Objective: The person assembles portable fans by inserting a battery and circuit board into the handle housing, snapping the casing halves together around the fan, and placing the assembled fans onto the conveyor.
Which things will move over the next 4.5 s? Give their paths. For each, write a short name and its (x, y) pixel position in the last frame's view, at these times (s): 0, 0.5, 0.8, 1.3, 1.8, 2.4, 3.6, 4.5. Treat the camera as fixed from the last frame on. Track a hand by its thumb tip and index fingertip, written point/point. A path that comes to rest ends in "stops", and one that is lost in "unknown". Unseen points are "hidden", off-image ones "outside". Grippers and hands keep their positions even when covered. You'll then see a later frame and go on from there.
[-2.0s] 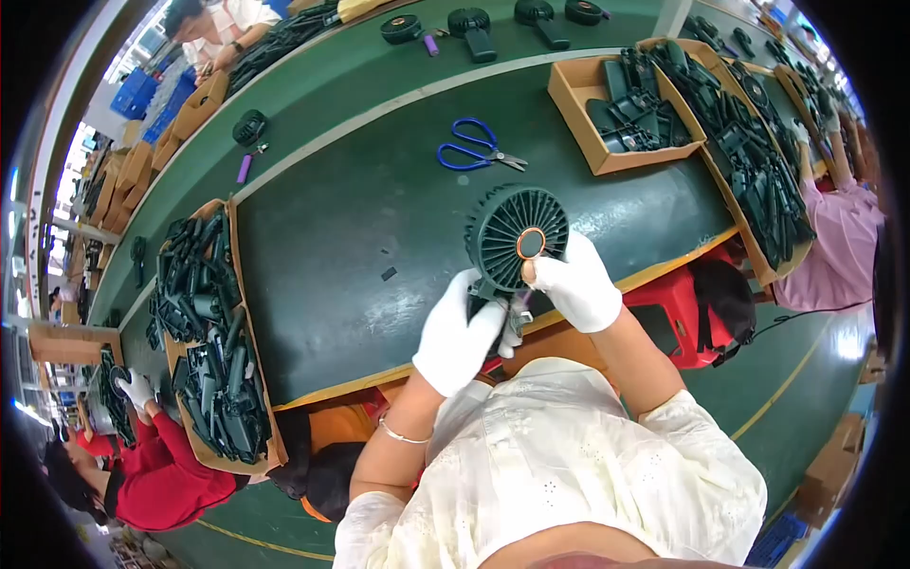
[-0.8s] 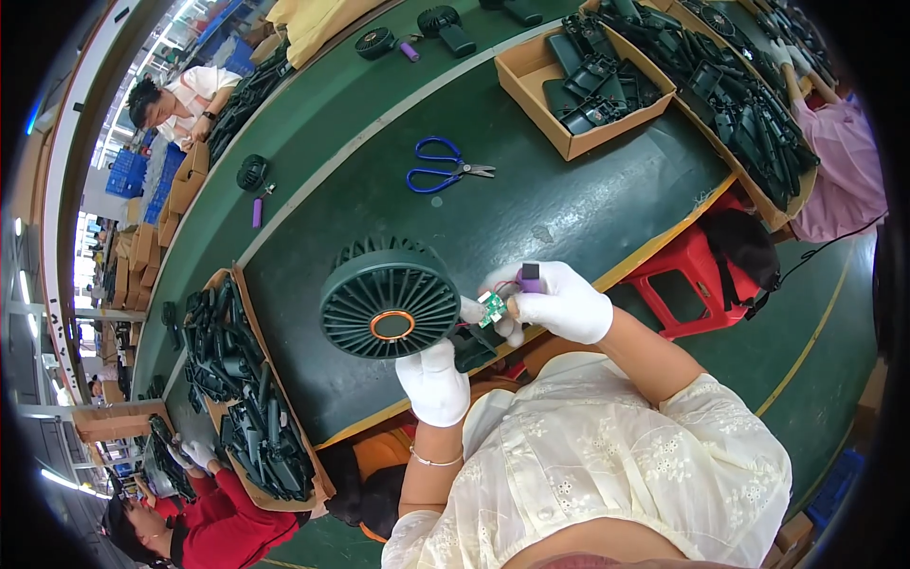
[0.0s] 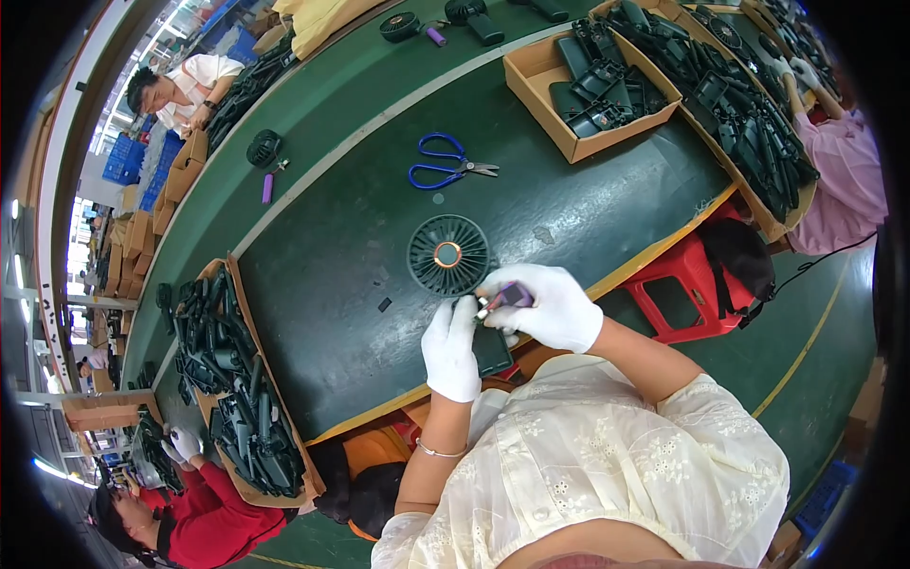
dark green round fan head: (448, 255) (456, 251) (454, 253) (454, 253) (456, 253) (429, 252) (423, 262) (387, 258)
dark green handle housing: (489, 346) (482, 338) (485, 339) (489, 340) (494, 344) (484, 327) (476, 322) (464, 311)
purple battery with circuit board: (513, 294) (512, 291) (513, 301) (507, 314) (495, 332) (490, 280) (474, 321) (461, 308)
left hand: (467, 306)/(474, 298) (451, 292)/(486, 294) (454, 293)/(486, 294) (456, 293)/(485, 292) (455, 287)/(480, 289) (459, 300)/(468, 296) (452, 296)/(465, 288) (427, 289)/(438, 271)
right hand: (496, 315)/(485, 299) (500, 300)/(485, 286) (506, 300)/(483, 291) (506, 306)/(480, 299) (505, 322)/(477, 313) (508, 295)/(483, 263) (484, 372)/(481, 362) (475, 326)/(482, 319)

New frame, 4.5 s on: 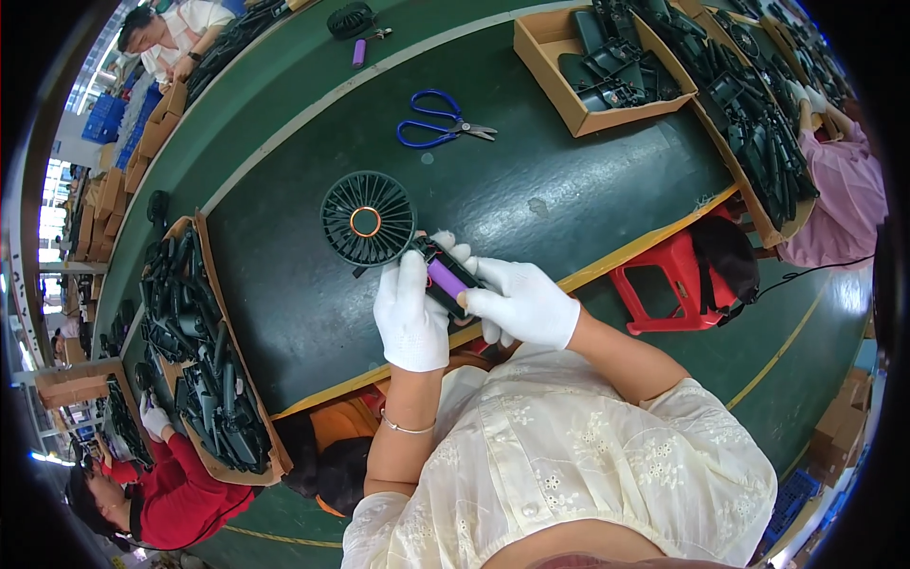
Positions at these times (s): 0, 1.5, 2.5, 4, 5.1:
dark green round fan head: (368, 219) (380, 214) (376, 216) (340, 276) (365, 255)
dark green handle housing: (449, 283) (456, 260) (452, 263) (437, 296) (443, 316)
dark green handle cover: hidden (597, 37) (454, 254) (439, 286) (448, 308)
left hand: (411, 257)/(424, 238) (433, 272)/(423, 233) (436, 271)/(423, 237) (413, 288)/(411, 257) (446, 316)/(440, 258)
right hand: (462, 300)/(468, 293) (603, 51)/(598, 40) (465, 286)/(452, 237) (482, 298)/(468, 267) (463, 337)/(448, 324)

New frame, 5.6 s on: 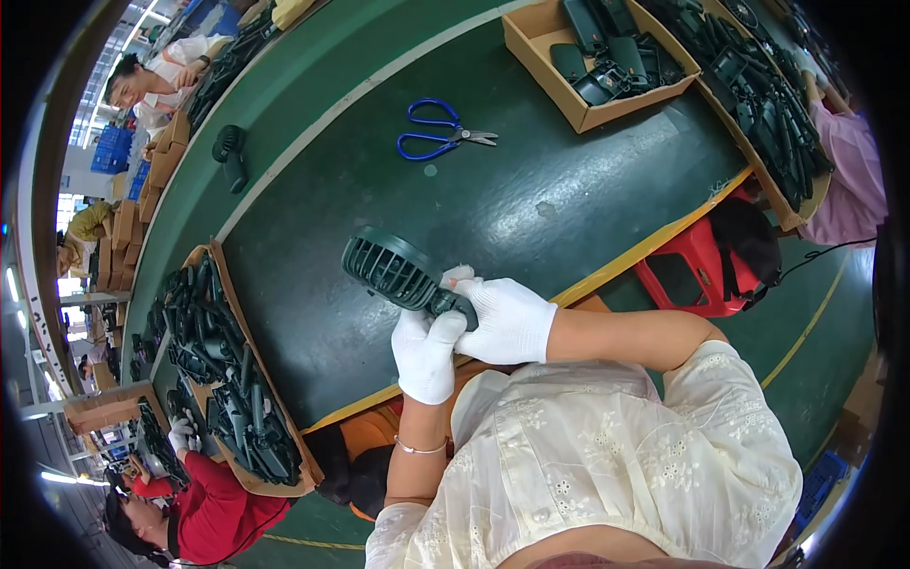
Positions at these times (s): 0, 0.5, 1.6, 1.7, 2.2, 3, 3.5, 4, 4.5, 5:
dark green round fan head: (391, 267) (329, 197) (292, 22) stops
dark green handle housing: (455, 307) (392, 274) (316, 38) stops
dark green handle cover: (459, 304) (392, 274) (316, 38) stops
dark green round fan head: outside outside outside outside (459, 7) (393, 190) (438, 202) (458, 152) (449, 176) (492, 184)
purple battery with circuit board: (403, 27) (403, 27) hidden hidden outside (401, 318) stops
left hand: (459, 313)/(448, 274) (398, 246)/(412, 240) (358, 98)/(344, 90) (356, 102)/(342, 95) (347, 98)/(337, 90) (363, 196)/(373, 199) (478, 272)/(475, 270) (301, 329)/(289, 310) (239, 374)/(227, 388) (228, 344)/(217, 337)
right hand: (446, 332)/(445, 301) (450, 310)/(459, 317) outside outside (442, 19)/(430, 12) (442, 251)/(430, 237) (436, 232)/(419, 215) (457, 190)/(431, 188) (459, 207)/(442, 200) (496, 223)/(487, 191)

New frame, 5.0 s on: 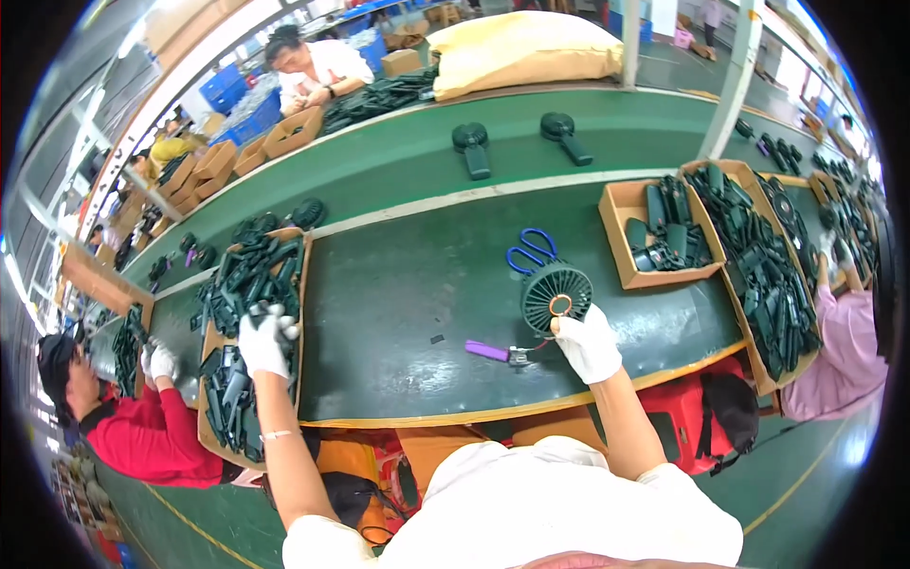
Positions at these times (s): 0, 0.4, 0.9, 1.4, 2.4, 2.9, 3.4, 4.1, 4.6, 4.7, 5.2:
dark green round fan head: (556, 299) (560, 301) (513, 276) (510, 289) (467, 361) (525, 355) (508, 310) (507, 311) (512, 311) (518, 312) (523, 311)
purple battery with circuit board: (486, 350) (518, 356) (560, 363) (604, 370) (577, 350) (595, 354) (562, 353) (545, 364) (530, 373) (528, 377) (529, 382)
dark green handle housing: (270, 316) (530, 351) (506, 363) (512, 378) hidden hidden (507, 383) (508, 382) (510, 388) stops
left hand: (280, 313)/(273, 302) (538, 356)/(537, 343) (513, 323)/(520, 321) (517, 335)/(528, 340) (504, 370)/(501, 340) (522, 372)/(530, 349) (513, 347)/(523, 353) (504, 336)/(524, 350) (507, 346)/(513, 354) (506, 344)/(514, 355) (508, 342)/(520, 353)
right hand: (553, 323)/(554, 300) (559, 326)/(553, 307) (515, 387)/(511, 367) (580, 341)/(575, 311) (542, 365)/(525, 348) (557, 355)/(554, 333) (531, 357)/(530, 340) (537, 363)/(523, 347) (530, 369)/(515, 353) (531, 370)/(516, 356) (535, 374)/(522, 359)

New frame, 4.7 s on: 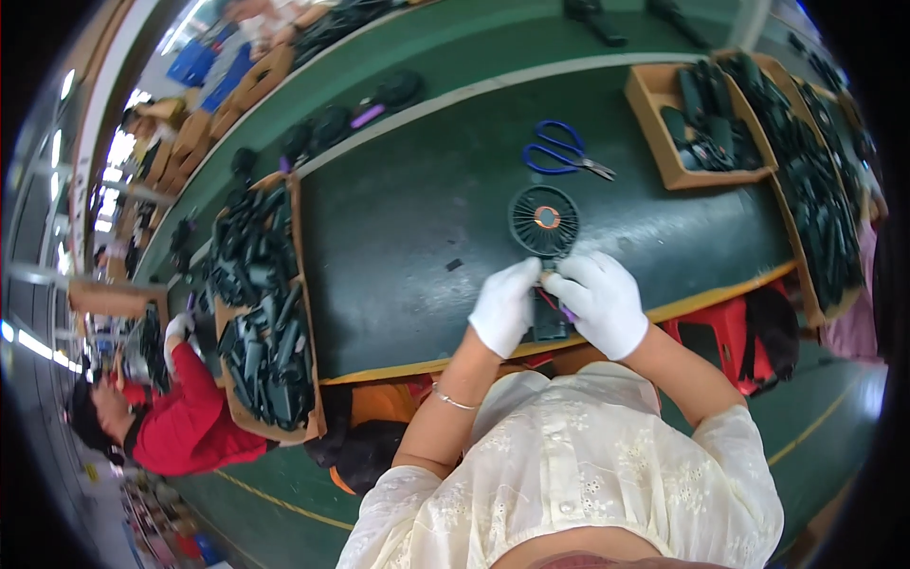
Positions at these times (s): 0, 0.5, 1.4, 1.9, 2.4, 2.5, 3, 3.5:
dark green round fan head: (545, 220) (543, 223) (511, 216) (523, 211) (502, 207) (494, 208) (505, 218) (494, 221)
purple battery with circuit board: (567, 312) (572, 314) (572, 288) (549, 289) (533, 294) (532, 292) (541, 304) (540, 305)
dark green handle housing: (549, 317) (549, 315) (547, 301) (552, 288) (538, 291) (537, 289) (548, 300) (548, 302)
left hand: (536, 265)/(546, 276) (538, 264)/(553, 274) (527, 256)/(542, 260) (536, 256)/(549, 259) (515, 252)/(530, 247) (509, 250)/(528, 244) (520, 262)/(543, 252) (512, 269)/(534, 253)
right hand: (568, 296)/(550, 282) (572, 300)/(557, 285) (583, 326)/(568, 307) (548, 336)/(546, 323) (547, 329)/(546, 261) (560, 317)/(551, 260) (556, 262)/(553, 270) (552, 276)/(545, 278)

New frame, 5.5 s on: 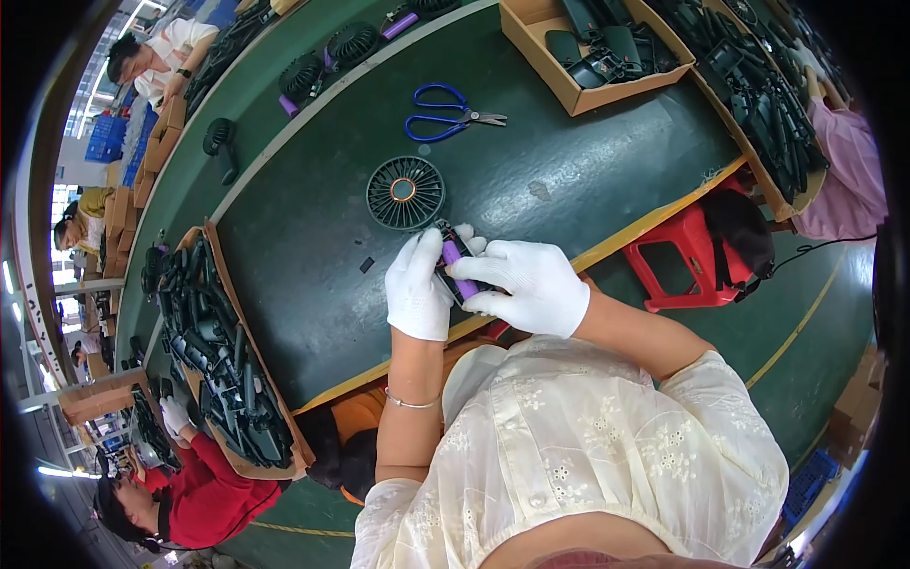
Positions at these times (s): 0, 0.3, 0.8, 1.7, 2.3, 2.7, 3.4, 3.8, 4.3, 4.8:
dark green round fan head: (405, 192) (382, 193) (391, 187) (394, 197) (381, 198) (381, 201) (383, 196) (394, 194) (378, 221) (374, 216)
purple battery with circuit board: (459, 269) (454, 265) (470, 248) (470, 247) (458, 240) (463, 240) (458, 261) (463, 261) (467, 247) (461, 256)
dark green handle housing: (459, 269) (459, 259) (471, 244) (465, 244) (453, 240) (459, 236) (455, 256) (463, 259) (463, 248) (458, 255)
dark green handle cover: hidden hidden hidden hidden outside (513, 182) (471, 204) (501, 196) (464, 196) hidden
left hand: (426, 231)/(446, 229) (421, 229)/(436, 220) (427, 221)/(445, 209) (436, 251)/(450, 212) (420, 242)/(436, 209) (423, 240)/(439, 205) (428, 226)/(440, 212) (435, 226)/(446, 214) (430, 233)/(436, 203) (429, 240)/(431, 216)
right hand: (472, 304)/(453, 260) (475, 299)/(471, 214) (471, 270)/(475, 237) (589, 75)/(579, 52) (589, 3)/outside (530, 210)/(509, 159) (484, 229)/(467, 179) (509, 219)/(497, 177) (470, 224)/(462, 208) (454, 232)/(443, 214)

